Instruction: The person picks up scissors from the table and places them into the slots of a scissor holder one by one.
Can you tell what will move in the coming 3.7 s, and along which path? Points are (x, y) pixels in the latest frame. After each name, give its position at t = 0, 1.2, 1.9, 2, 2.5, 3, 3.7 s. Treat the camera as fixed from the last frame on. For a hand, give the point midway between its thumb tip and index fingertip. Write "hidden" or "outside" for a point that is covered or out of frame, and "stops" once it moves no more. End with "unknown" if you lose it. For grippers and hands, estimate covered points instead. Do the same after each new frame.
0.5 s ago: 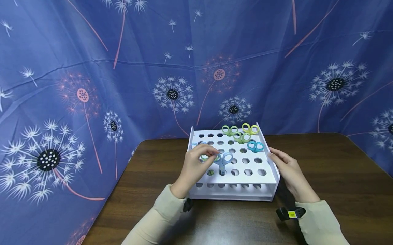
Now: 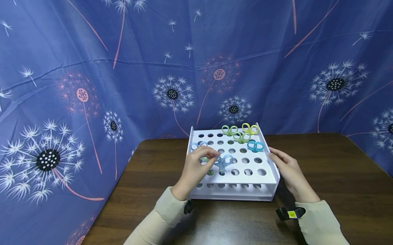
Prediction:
left hand: (222, 157) (222, 164) (221, 164) (222, 165) (222, 165) (221, 165) (208, 159)

